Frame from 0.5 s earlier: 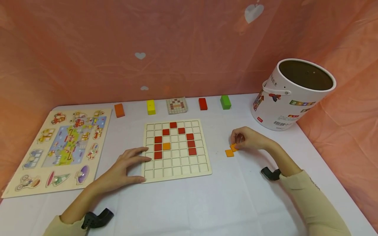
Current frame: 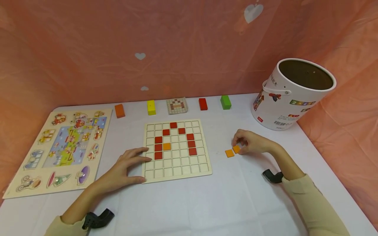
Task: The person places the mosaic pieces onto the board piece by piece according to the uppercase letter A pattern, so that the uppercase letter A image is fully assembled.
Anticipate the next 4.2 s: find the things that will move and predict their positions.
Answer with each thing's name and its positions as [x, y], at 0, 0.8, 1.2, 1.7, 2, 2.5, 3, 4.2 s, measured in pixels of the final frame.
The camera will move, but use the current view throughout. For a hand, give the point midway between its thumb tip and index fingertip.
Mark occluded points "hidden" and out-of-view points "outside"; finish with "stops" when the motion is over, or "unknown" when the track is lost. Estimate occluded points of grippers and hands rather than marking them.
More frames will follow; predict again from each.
orange square mosaic tile: [237, 149] [181, 142] [175, 145] stops
orange square mosaic tile: [230, 153] [230, 153] [230, 153] [230, 153] [230, 153] [230, 153] [228, 155] [182, 143]
right hand: [234, 150] [177, 142] [170, 143] [171, 144] [173, 144] [209, 146] [222, 154] [177, 142]

